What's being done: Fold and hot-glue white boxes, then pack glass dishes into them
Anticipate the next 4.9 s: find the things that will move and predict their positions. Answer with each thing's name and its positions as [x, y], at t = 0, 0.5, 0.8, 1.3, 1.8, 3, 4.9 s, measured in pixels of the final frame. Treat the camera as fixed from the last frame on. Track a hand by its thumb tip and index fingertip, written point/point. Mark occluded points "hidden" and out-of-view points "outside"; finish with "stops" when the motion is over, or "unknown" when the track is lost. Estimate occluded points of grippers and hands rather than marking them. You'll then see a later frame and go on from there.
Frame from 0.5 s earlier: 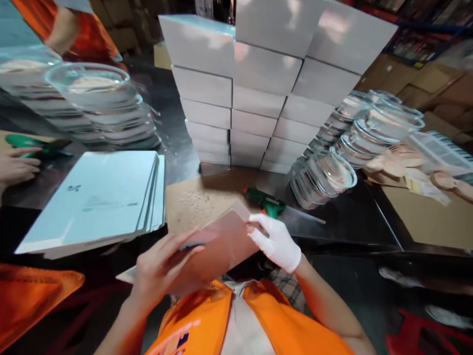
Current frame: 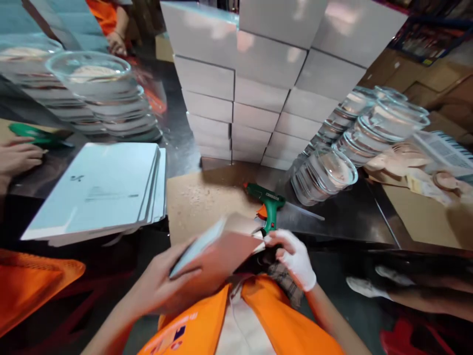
white cardboard box: [218, 254] [240, 235] [233, 245] [220, 237] [238, 226] [238, 235] [321, 178]
left hand: [206, 267]/[208, 241] [223, 259]/[219, 244] [219, 259]/[211, 247] [210, 231]/[200, 222] [236, 227]/[231, 216] [223, 238]/[216, 225] [308, 169]/[315, 179]
right hand: [269, 258]/[262, 238] [261, 243]/[262, 215] [270, 220]/[275, 213] [270, 205]/[274, 212] unknown

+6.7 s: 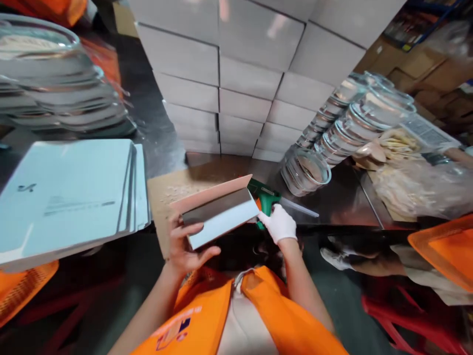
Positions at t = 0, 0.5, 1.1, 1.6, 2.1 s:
white cardboard box: [218, 217] [236, 229] [238, 228] [221, 236] [236, 242]
green hot glue gun: [264, 195] [306, 189] [261, 233] [268, 196] hidden
left hand: [215, 248]/[199, 227] [223, 227]/[214, 217] [238, 232]/[231, 222] [208, 237]/[198, 227] [221, 235]/[213, 223]
right hand: [264, 211]/[271, 213] [283, 216]/[281, 221] [255, 243]/[263, 245] [263, 196]/[256, 208] [255, 204]/[249, 193]

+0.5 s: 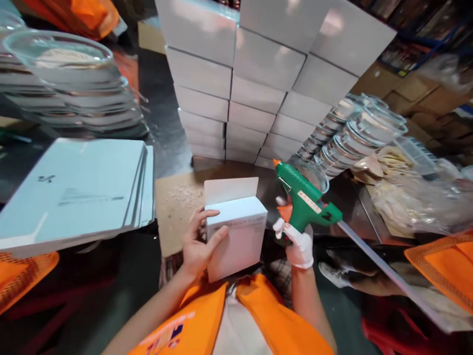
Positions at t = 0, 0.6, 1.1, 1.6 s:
white cardboard box: [235, 232] [236, 231] [220, 238] [235, 244]
green hot glue gun: [303, 197] [258, 237] [267, 203] hidden
left hand: [223, 228]/[215, 218] [236, 234]/[230, 224] [208, 238]/[198, 227] [220, 236]/[213, 224]
right hand: [280, 222]/[278, 227] [252, 247]/[260, 250] [262, 202]/[255, 214] [254, 208]/[249, 198]

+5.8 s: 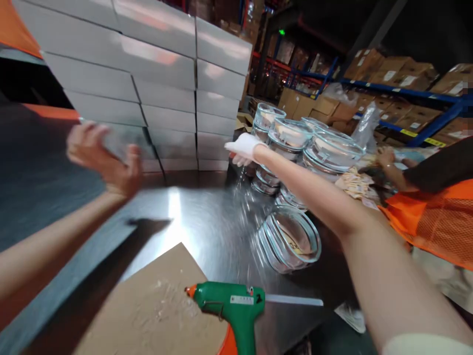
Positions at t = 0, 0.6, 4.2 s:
tall stack of glass dishes: [321, 168] [321, 168] [343, 192]
left hand: [142, 145]/[114, 130] [259, 172]/[244, 150] unknown
right hand: [231, 125]/[233, 137] [296, 141]/[301, 135] [351, 180]/[355, 166]

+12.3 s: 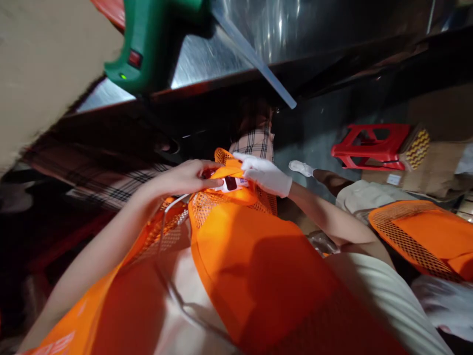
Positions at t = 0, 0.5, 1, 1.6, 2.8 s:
green hot glue gun: [152, 35] [152, 35] [152, 35] [152, 35] outside
brown cardboard sheet: [41, 74] [41, 74] [41, 74] [41, 74] [12, 17]
left hand: [225, 182]/[225, 172] [226, 163]/[228, 152] [53, 125]/outside [186, 65]/[172, 37] [63, 136]/[68, 102]

